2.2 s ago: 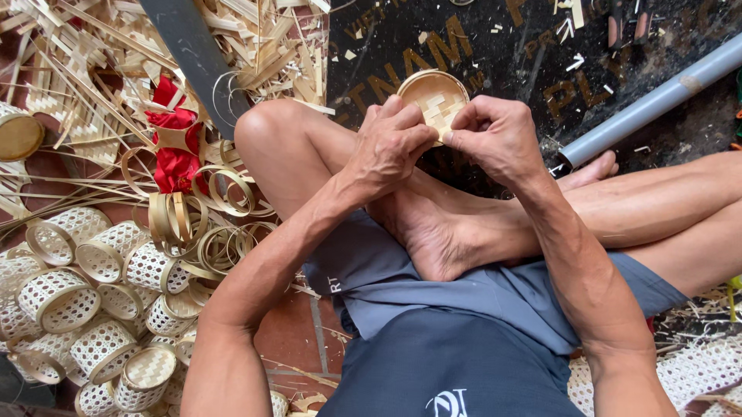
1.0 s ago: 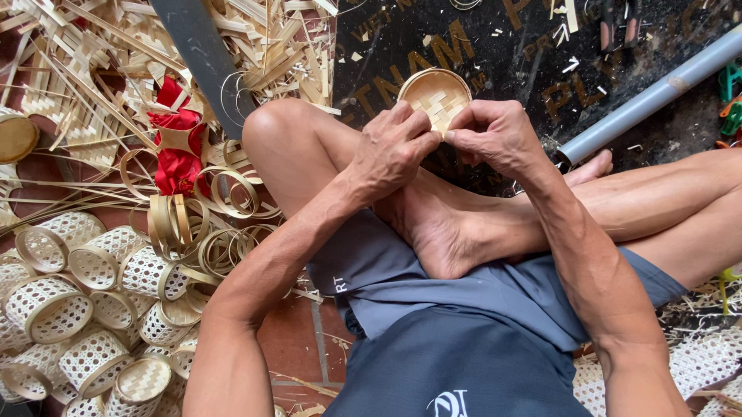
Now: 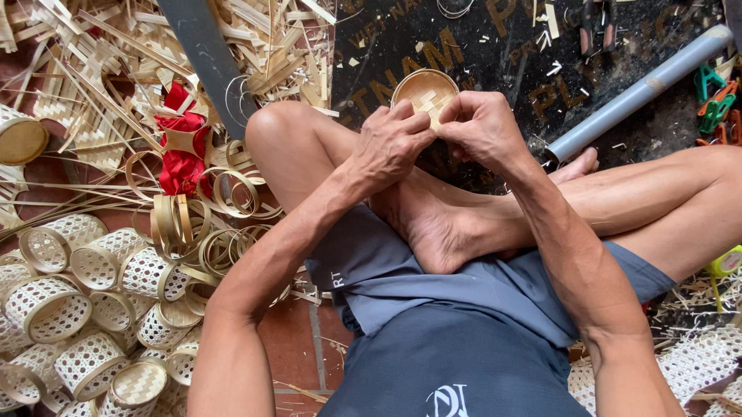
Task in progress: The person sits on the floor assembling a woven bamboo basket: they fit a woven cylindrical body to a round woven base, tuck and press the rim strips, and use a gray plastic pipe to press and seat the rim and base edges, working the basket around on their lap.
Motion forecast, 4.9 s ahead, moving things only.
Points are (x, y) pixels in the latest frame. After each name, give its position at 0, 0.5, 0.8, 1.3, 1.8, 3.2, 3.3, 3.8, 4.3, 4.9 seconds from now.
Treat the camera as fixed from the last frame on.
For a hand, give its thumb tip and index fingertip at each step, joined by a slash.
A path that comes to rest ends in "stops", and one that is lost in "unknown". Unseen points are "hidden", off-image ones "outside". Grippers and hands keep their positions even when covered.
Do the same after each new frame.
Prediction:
small woven bamboo basket: (425, 98) (435, 106) (463, 107) (487, 122) (494, 133) (478, 140) (479, 141) (485, 141) (488, 144) (486, 150)
left hand: (424, 144)/(429, 137) (406, 80)/(406, 102) (426, 77)/(431, 107) (450, 116)/(454, 93) (456, 134)/(461, 118) (463, 125)/(458, 110) (462, 128)/(449, 139) (469, 129)/(464, 140) (474, 135)/(471, 136) (467, 131)/(466, 126)
right hand: (437, 126)/(441, 125) (473, 81)/(455, 98) (504, 88)/(487, 102) (530, 101)/(502, 91) (555, 103)/(536, 88) (445, 200)/(468, 157) (447, 194)/(468, 162) (448, 174)/(470, 146) (465, 187)/(477, 183) (476, 174)/(478, 154)

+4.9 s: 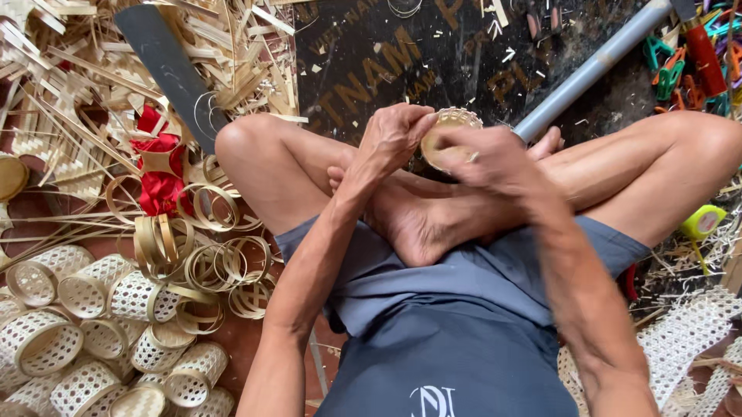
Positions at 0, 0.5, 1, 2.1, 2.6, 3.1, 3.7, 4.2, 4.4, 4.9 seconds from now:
small woven bamboo basket: (452, 134) (443, 133) (435, 121) (453, 132) (458, 125) (462, 123) (447, 120) (456, 122) (459, 126) (466, 130)
gray plastic pipe: (592, 70) (598, 49) (517, 126) (442, 89) (452, 105) (498, 124) (546, 134) (486, 104) (476, 95) (477, 95)
left hand: (431, 118)/(431, 114) (436, 106)/(436, 102) (437, 169)/(432, 161) (446, 176)/(438, 169) (449, 168)/(445, 162) (451, 158)/(438, 156) (448, 167)/(444, 154) (458, 176)/(451, 170) (458, 178)/(452, 170) (457, 174)/(452, 161)
right hand: (442, 157)/(443, 138) (520, 109)/(520, 104) (625, 177)/(592, 160) (512, 130)/(503, 108) (533, 132)/(528, 115) (617, 188)/(585, 154) (649, 215)/(637, 180) (555, 114)/(539, 110) (533, 109)/(523, 105) (549, 125)/(536, 106)

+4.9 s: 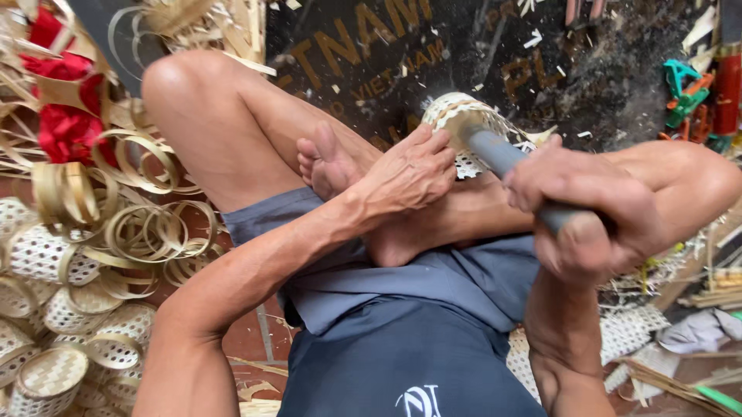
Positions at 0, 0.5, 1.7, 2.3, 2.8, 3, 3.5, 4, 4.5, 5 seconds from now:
small woven bamboo basket: (464, 130) (459, 124) (469, 129) (470, 134) (470, 132) (464, 121) (468, 127) (463, 124) (458, 114) (460, 119)
gray plastic pipe: (516, 171) (535, 185) (537, 173) (557, 198) (561, 199) (573, 204) (536, 179) (528, 186) (571, 200) (526, 170)
left hand: (443, 178)/(441, 162) (444, 184)/(437, 157) (451, 181)/(445, 174) (458, 182)/(451, 174) (443, 174)/(432, 169) (450, 169)/(445, 159) (446, 168)/(439, 160) (447, 166)/(438, 164) (439, 157)/(435, 145) (447, 165)/(438, 162)
right hand: (587, 210)/(574, 174) (584, 267)/(613, 230) (640, 218)/(574, 159) (674, 279)/(631, 222) (629, 262)/(639, 206) (710, 309)/(678, 232) (629, 218)/(599, 169) (589, 233)/(573, 164) (737, 313)/(680, 203) (620, 215)/(581, 152)

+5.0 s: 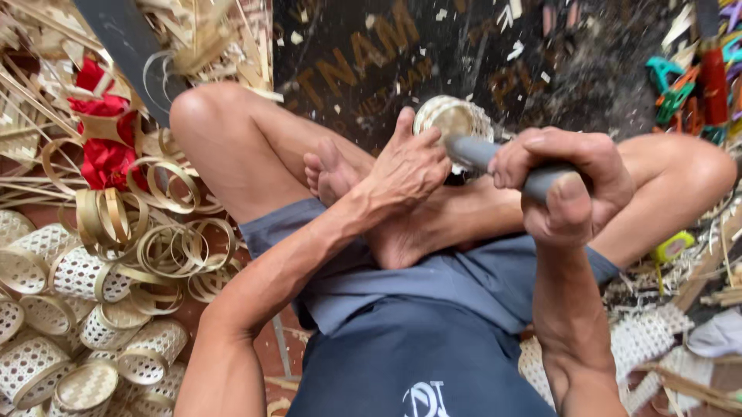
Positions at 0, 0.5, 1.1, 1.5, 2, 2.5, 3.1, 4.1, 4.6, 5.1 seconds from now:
small woven bamboo basket: (453, 130) (448, 134) (452, 129) (454, 120) (435, 137) (418, 144) (411, 173) (347, 191) (353, 195) (357, 192)
gray plastic pipe: (501, 162) (501, 177) (492, 141) (595, 186) (583, 76) (605, 74) (593, 84) stops
left hand: (444, 172)/(436, 170) (440, 174)/(433, 174) (442, 171)/(436, 171) (445, 168)/(437, 164) (356, 143)/(391, 124) (347, 161)/(381, 134) (364, 205)/(377, 175) (331, 169)/(325, 143) (339, 165)/(334, 145) (313, 178)/(338, 145)
right hand: (582, 193)/(547, 143) (534, 212)/(510, 164) (526, 201)/(510, 161) (638, 337)/(635, 293) (488, 107)/(505, 102) (490, 117)/(501, 93) (480, 170)/(471, 149) (340, 162)/(327, 145) (349, 165)/(340, 150) (378, 158)/(355, 143)

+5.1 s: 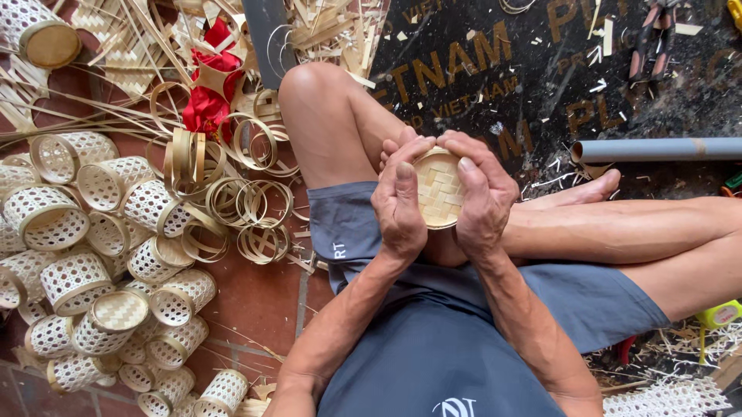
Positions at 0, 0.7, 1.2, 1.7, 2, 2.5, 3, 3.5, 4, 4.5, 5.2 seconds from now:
small woven bamboo basket: (438, 189) (439, 188) (471, 176) (558, 183) (507, 187) (558, 256) (555, 250) (510, 149) (505, 161) (500, 179) (501, 177)
left hand: (407, 166)/(430, 144) (391, 153)/(436, 148) (379, 180)/(426, 148) outside (424, 192)/(481, 176) (519, 267)/(512, 195) (519, 251)/(517, 197) (503, 127)/(495, 118) (498, 141)/(492, 139) (491, 159)/(487, 154) (491, 157)/(479, 155)
right hand: (465, 163)/(447, 145) (420, 239)/(455, 144) (443, 228)/(516, 133) (483, 228)/(635, 171) (462, 282)/(567, 248) (620, 308)/(653, 220) (659, 293)/(629, 234) (545, 138)/(548, 124) (525, 146)/(523, 142) (526, 172)/(540, 142) (527, 179)/(529, 166)

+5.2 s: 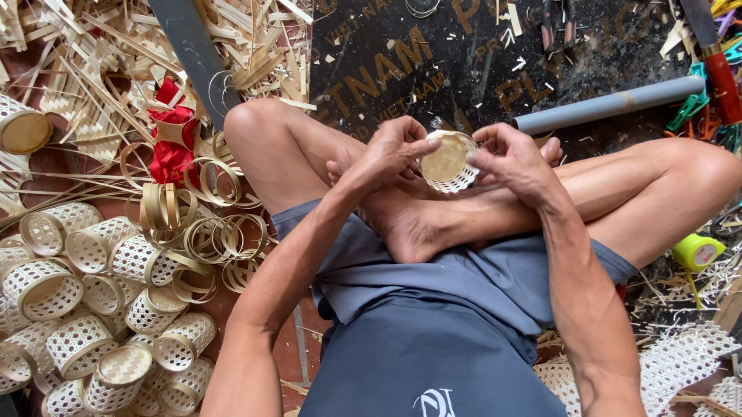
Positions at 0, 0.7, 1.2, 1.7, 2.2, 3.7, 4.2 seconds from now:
small woven bamboo basket: (449, 161) (444, 122) (442, 129) (441, 127) (438, 126) (448, 154) (449, 133)
left hand: (434, 144)/(424, 145) (422, 121)/(418, 101) (420, 107)/(421, 106) (420, 101)/(420, 103) (417, 100)/(425, 101) (428, 155)/(428, 128) (427, 135)/(426, 111)
right hand: (472, 157)/(474, 145) (457, 139)/(466, 107) (446, 106)/(443, 88) (451, 99)/(462, 105) (432, 95)/(450, 97) (469, 168)/(473, 137) (468, 146)/(472, 123)

